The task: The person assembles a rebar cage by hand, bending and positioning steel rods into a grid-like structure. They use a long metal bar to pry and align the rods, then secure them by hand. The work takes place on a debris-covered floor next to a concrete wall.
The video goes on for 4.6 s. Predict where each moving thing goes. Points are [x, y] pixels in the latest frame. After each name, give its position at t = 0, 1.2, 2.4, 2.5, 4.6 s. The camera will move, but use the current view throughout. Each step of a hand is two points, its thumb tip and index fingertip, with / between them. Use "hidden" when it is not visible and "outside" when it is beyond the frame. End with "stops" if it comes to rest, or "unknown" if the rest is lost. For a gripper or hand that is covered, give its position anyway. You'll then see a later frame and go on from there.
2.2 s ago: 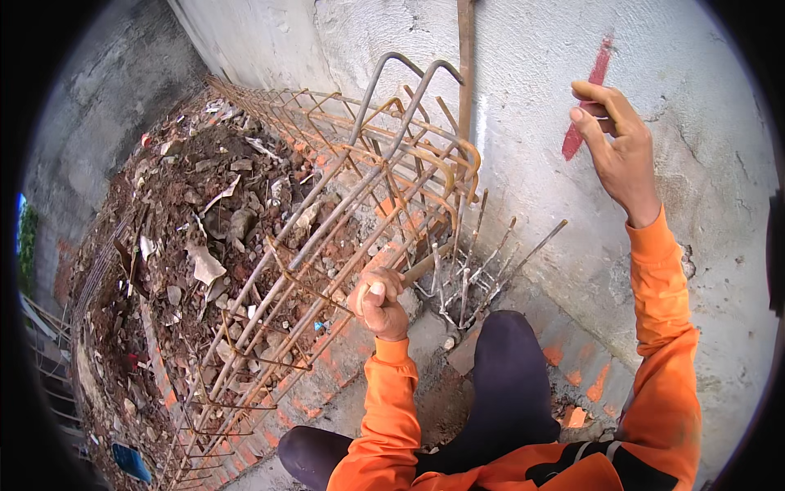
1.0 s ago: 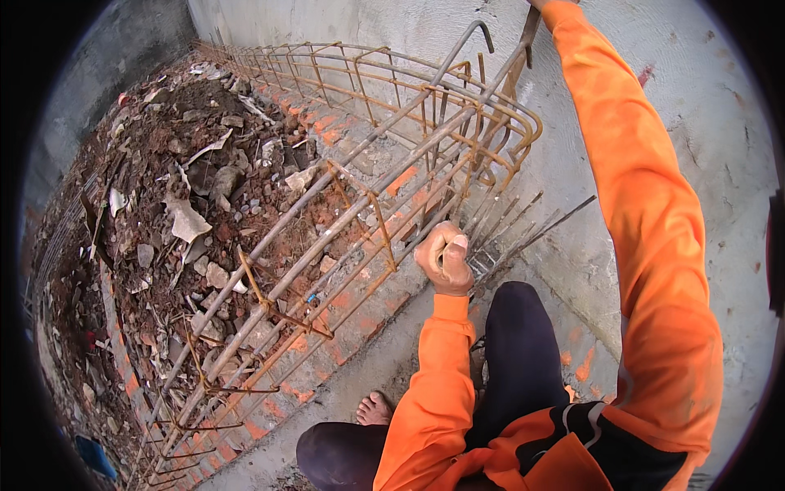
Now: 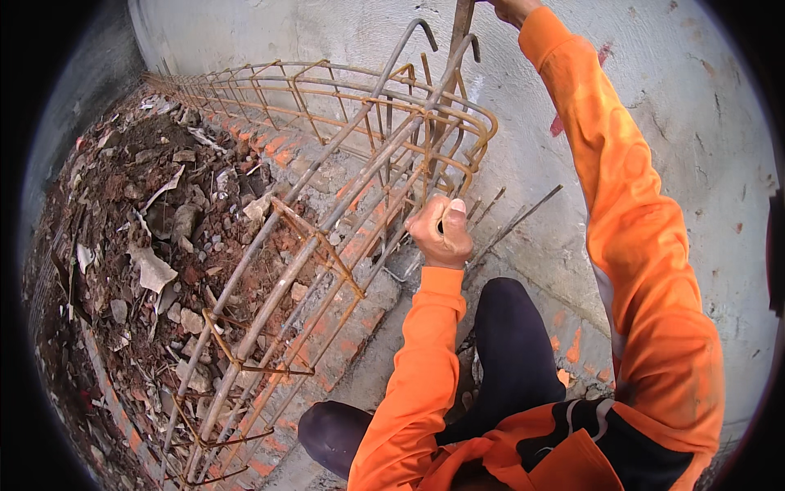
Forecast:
steel bending bar with tapered end: [417, 231] [413, 220] [417, 249] [425, 247] [433, 254]
steel bending bar with notched head: [454, 64] [469, 76] [550, 145] [542, 121] [693, 262]
left hand: [452, 204]/[449, 217] [405, 242]/[409, 257] [389, 248]/[397, 264] [396, 254]/[403, 270] [380, 288]/[384, 306]
right hand: outside outside [619, 60]/[609, 67] [604, 37]/[596, 42] [748, 252]/[747, 226]

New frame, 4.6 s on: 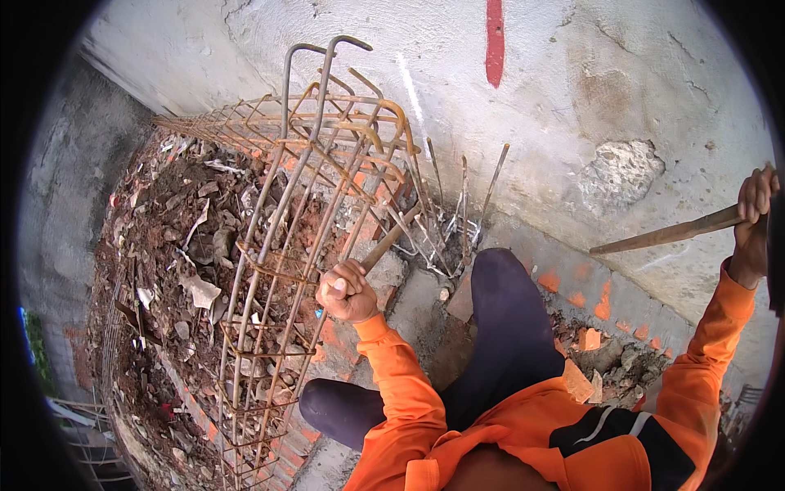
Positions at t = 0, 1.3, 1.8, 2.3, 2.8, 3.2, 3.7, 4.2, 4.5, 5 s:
steel bending bar with tapered end: [385, 243] [368, 256] [353, 284] [338, 304] [299, 364] [260, 428] [299, 471] hidden hidden hidden
steel bending bar with notched head: [687, 230] [629, 208] [621, 209] [641, 210] [515, 296] [595, 151] [478, 250] [416, 284] [410, 288] [402, 302]
left hand: [336, 285]/[349, 296] [264, 323]/[284, 328] [247, 376]/[267, 377] [232, 404]/[255, 405] [214, 454]/[232, 453] outside [248, 446]/[270, 468] [315, 417]/[321, 428] [349, 395]/[345, 401] [369, 387]/[370, 381]

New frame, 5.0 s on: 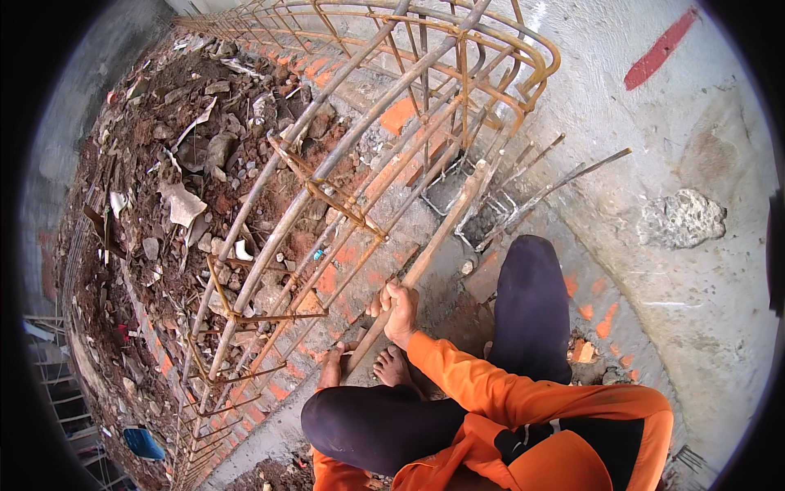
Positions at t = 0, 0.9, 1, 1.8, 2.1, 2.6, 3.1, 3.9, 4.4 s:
steel bending bar with notched head: [420, 266] [426, 252] [429, 248] [424, 250] [431, 248] [434, 240] [474, 210] [464, 214] [458, 228]
left hand: [354, 354]/[354, 347] [365, 326]/[345, 333] [376, 319]/[355, 326] [366, 314]/[370, 316] [377, 321]/[373, 312] [348, 306]/[376, 323] [358, 267]/[398, 303] [337, 276]/[366, 313] [345, 287]/[358, 313]
right hand: [393, 283]/[392, 301] [424, 241]/[419, 244] [431, 238]/[425, 240] [444, 226]/[430, 234] [451, 220]/[436, 227] [457, 208]/[441, 215] [454, 242]/[418, 255] [420, 248]/[394, 261] [406, 258]/[387, 263]

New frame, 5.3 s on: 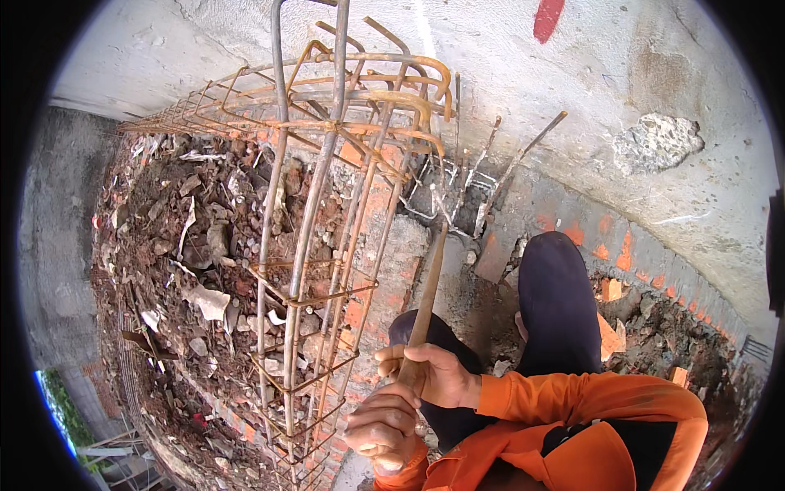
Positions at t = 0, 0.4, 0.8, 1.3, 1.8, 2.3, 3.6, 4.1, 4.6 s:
steel bending bar with notched head: [424, 313] [447, 345] [436, 369] [412, 314] [422, 281] [419, 256] [405, 279] [413, 326] [413, 324]
rebar cage with long grey hooked rods: [316, 270] [316, 270] [316, 270] [316, 270] [316, 270] [316, 270] [316, 270] [316, 270] [284, 288]
left hand: [393, 461]/[400, 440] outside outside/[450, 490] [411, 404]/[423, 410] [410, 389]/[416, 398] [402, 373]/[413, 373] [376, 378]/[395, 386] [410, 398]/[417, 409] [288, 406]/[254, 380]
right hand: [410, 343]/[386, 358] [431, 368]/[441, 380] [425, 402]/[428, 412] [414, 316]/[407, 332] [415, 301]/[411, 310] [416, 296]/[418, 300] [406, 356]/[396, 334] [401, 340]/[392, 352] [402, 362]/[399, 378]

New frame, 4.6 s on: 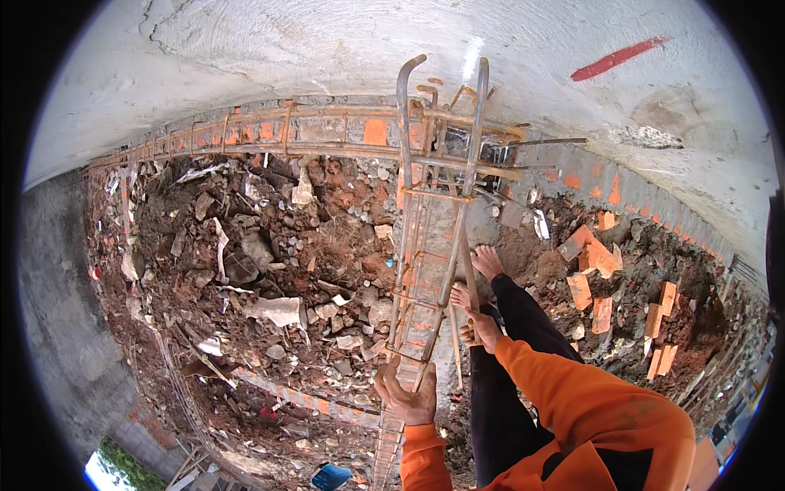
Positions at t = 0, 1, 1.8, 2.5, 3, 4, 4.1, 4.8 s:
steel bending bar with notched head: [470, 276] [451, 267] [406, 231] [418, 225] [458, 247] [578, 281] [596, 283] [551, 248]
rebar cage with long grey hooked rods: [423, 295] [428, 294] [445, 293] [446, 298] [437, 292] [426, 287] [428, 283] [413, 304]
left hand: [434, 369]/[399, 362] [446, 333]/[411, 330] [445, 300]/[434, 325] [438, 298]/[429, 325] [431, 297]/[422, 319] [407, 286]/[405, 308] [404, 286]/[403, 307] [387, 326]/[389, 351]
right hand: [468, 307]/[469, 320] [474, 321]/[486, 316] [493, 307]/[507, 301] [488, 298]/[499, 304] [471, 309]/[479, 318] [557, 356]/[561, 366] [572, 369]/[574, 380] [550, 308]/[554, 306]

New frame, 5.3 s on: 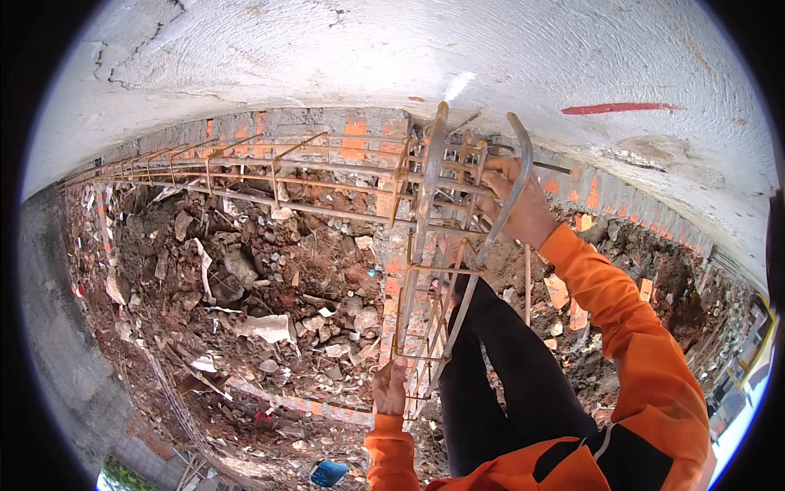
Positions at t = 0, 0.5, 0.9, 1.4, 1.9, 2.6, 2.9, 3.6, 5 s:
rebar cage with long grey hooked rods: [420, 338] [429, 341] [428, 342] [431, 343] [435, 330] [426, 345] [434, 345] [431, 311] [411, 310]
rebar cage with rusty hooked rods: [270, 172] [283, 162] [283, 161] [292, 157] [294, 159] [282, 161] [280, 158] [258, 154] [293, 173]
left hand: [398, 361]/[398, 380] [411, 369]/[412, 386] [413, 378]/[415, 391] [417, 372]/[416, 386] [424, 362]/[420, 374] [418, 353]/[423, 354] [420, 339]/[427, 348] [428, 341]/[426, 343] [417, 148]/[416, 133]
right hand: [490, 201]/[484, 175] [512, 182]/[508, 171] [515, 179]/[517, 169] [517, 173]/[510, 155] [509, 172]/[513, 162] [506, 170]/[495, 160] [524, 175]/[512, 161] [422, 262]/[433, 286] [425, 317]/[436, 346]

